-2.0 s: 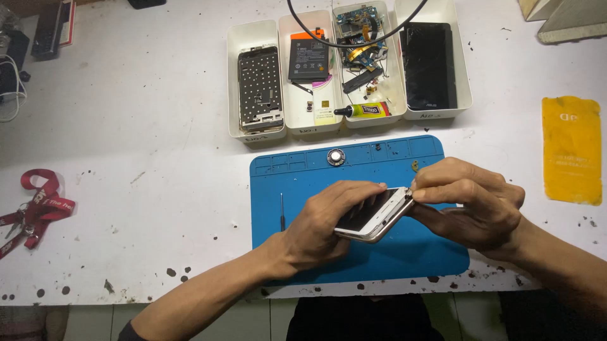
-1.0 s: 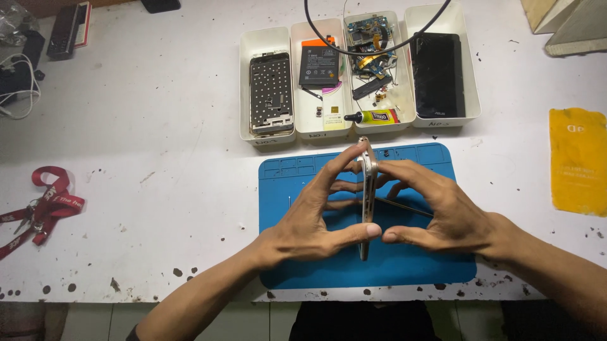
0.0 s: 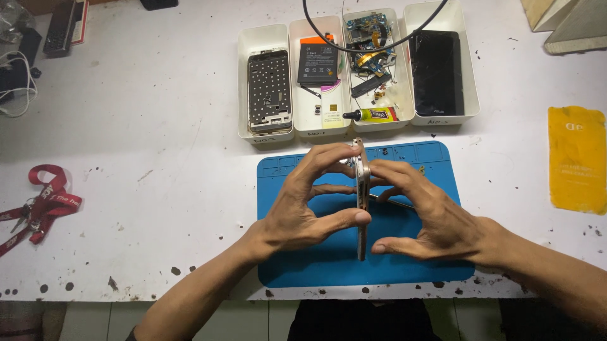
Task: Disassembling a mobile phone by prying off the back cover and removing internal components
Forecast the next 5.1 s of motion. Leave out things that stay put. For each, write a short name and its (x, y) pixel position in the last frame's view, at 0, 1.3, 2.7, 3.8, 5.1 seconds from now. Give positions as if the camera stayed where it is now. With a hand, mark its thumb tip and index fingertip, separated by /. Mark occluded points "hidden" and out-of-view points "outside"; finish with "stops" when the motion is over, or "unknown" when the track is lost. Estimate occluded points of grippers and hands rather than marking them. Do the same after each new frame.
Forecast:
gold and white smartphone: (362, 199) (383, 220) (378, 225) (329, 191) (346, 201)
metal pry spatula: (400, 204) (400, 204) (400, 204) (412, 196) (506, 184)
left hand: (366, 219)/(356, 153) (372, 262)/(381, 213) (371, 265)/(379, 217) (320, 156)/(343, 146) (355, 216)/(355, 137)
right hand: (374, 252)/(371, 168) (378, 267)/(386, 190) (382, 272)/(384, 187) (408, 193)/(407, 204) (472, 185)/(443, 175)

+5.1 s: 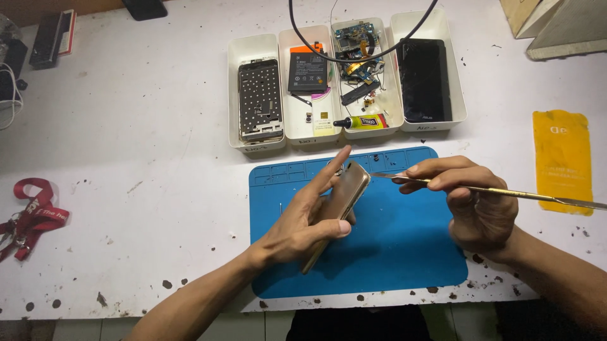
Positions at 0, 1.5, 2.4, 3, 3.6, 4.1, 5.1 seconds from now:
gold and white smartphone: (338, 210) (334, 209) (350, 214) (355, 220) (352, 221) (352, 220) (352, 203)
metal pry spatula: (493, 190) (486, 217) (505, 165) (442, 166) (444, 156) (463, 120) (461, 124)
small yellow flex cable piece: hidden (412, 177) (412, 177) (410, 179) (424, 170) hidden hidden
left hand: (347, 225)/(346, 146) (348, 232)/(360, 166) (357, 245)/(370, 189) (367, 253)/(391, 210) (337, 253)/(348, 198) (335, 252)/(349, 201) (327, 214)/(334, 209)
right hand: (461, 192)/(432, 182) (452, 219)/(430, 209) (462, 175)/(442, 179) (417, 193)/(406, 171) (430, 181)/(425, 167) (446, 115)/(451, 106) (447, 121)/(449, 116)

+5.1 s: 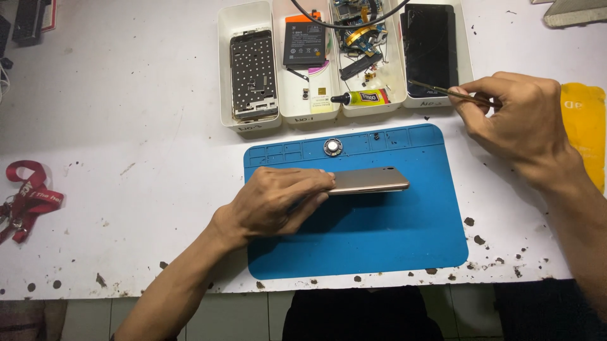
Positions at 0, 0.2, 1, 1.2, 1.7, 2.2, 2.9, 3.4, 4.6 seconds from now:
gold and white smartphone: (351, 182) (352, 177) stops
metal pry spatula: (469, 98) (464, 107) (511, 175) (508, 210) (495, 229) (430, 235) (469, 239) (501, 170) (448, 248)
left hand: (324, 194)/(331, 188) (324, 191)/(330, 179) (323, 181)/(339, 168) (325, 181)/(340, 168) (327, 187)/(339, 169) (328, 182)/(340, 163) (322, 185)/(343, 168) (332, 186)/(343, 169) (335, 183)/(344, 169)
right hand: (455, 94)/(458, 89) (445, 106)/(447, 103) (450, 187)/(443, 165) (458, 209)/(444, 187) (441, 219)/(432, 195) (411, 235)/(409, 204) (428, 218)/(410, 192) (450, 174)/(424, 163) (413, 224)/(404, 206)

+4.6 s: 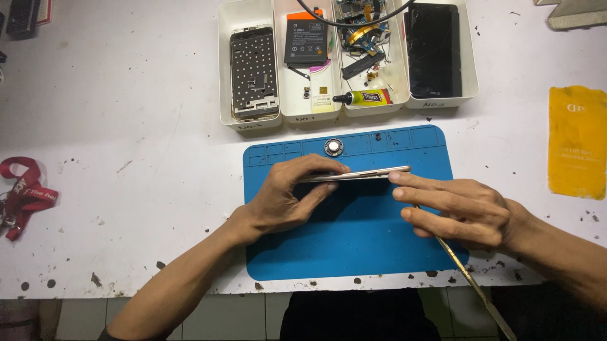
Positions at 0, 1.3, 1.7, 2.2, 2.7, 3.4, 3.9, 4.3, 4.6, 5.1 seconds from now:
metal pry spatula: (450, 253) (490, 191) (465, 249) (475, 241) (455, 250) (467, 211) (448, 246) (444, 247) (461, 189) (446, 241)
right hand: (414, 228)/(405, 210) (436, 185)/(414, 175) (421, 228)/(408, 209) (428, 220)/(411, 200) (423, 229)/(402, 189) (421, 198)/(408, 190) (401, 216)/(391, 199) (397, 222)/(384, 199) (405, 189)/(389, 178) (397, 217)/(387, 200)

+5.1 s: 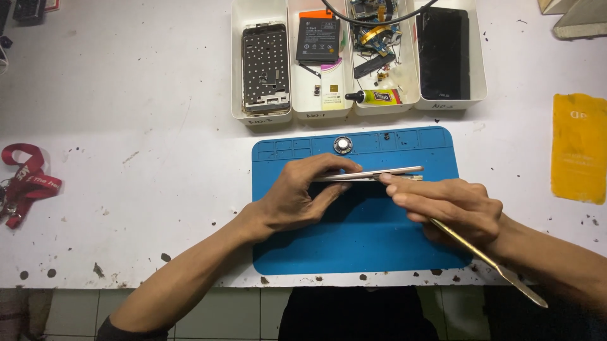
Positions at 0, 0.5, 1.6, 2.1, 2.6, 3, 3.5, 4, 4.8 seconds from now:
gold and white smartphone: (362, 175) (362, 176) (365, 179) (366, 179) (365, 179) (364, 182) (364, 175) (369, 163) (357, 169)
metal pry spatula: (457, 238) (445, 248) (376, 233) (369, 219) (380, 216) stops
left hand: (347, 186)/(356, 170) (345, 181)/(358, 167) (347, 183)/(359, 172) (346, 185)/(358, 173) (347, 186)/(358, 174) (350, 193)/(359, 175) (342, 186)/(345, 153) (337, 164)/(303, 128) (371, 185)/(323, 111)
right hand: (408, 214)/(398, 197) (401, 216)/(390, 202) (379, 230)/(378, 221) (382, 216)/(381, 218) (398, 188)/(379, 161) (395, 185)/(380, 178) (395, 175)/(381, 169) (411, 153)/(393, 154) (389, 191)/(374, 177)

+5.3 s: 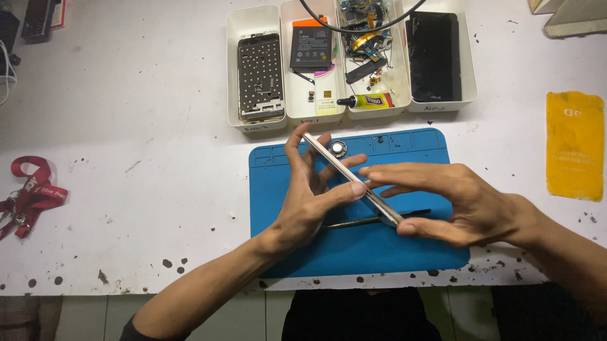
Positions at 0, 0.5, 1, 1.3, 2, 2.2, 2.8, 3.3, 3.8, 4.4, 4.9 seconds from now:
gold and white smartphone: (352, 178) (354, 186) (348, 187) (346, 189) (346, 187) (345, 187) (338, 187) (342, 191) (341, 192) (349, 195) (349, 194)
metal pry spatula: (370, 220) (370, 220) (370, 220) (370, 220) hidden hidden hidden (378, 220) (436, 166) (440, 145) (421, 214)
left hand: (357, 188)/(314, 122) (370, 211)/(313, 123) (371, 218)/(304, 122) (369, 218)/(302, 125) (371, 213)/(297, 123) (371, 215)/(297, 122) (365, 216)/(296, 124) (363, 223)/(302, 120) (358, 222)/(317, 136) (368, 220)/(320, 140) (369, 219)/(320, 140)
right hand: (400, 230)/(375, 173) (402, 245)/(380, 205) (395, 244)/(375, 204) (395, 239)/(374, 205) (391, 229)/(377, 202) (392, 233)/(377, 202) (388, 231)/(371, 205) (395, 222)/(388, 217) (471, 176)/(455, 169) (385, 197)/(384, 172) (377, 224)/(366, 203)

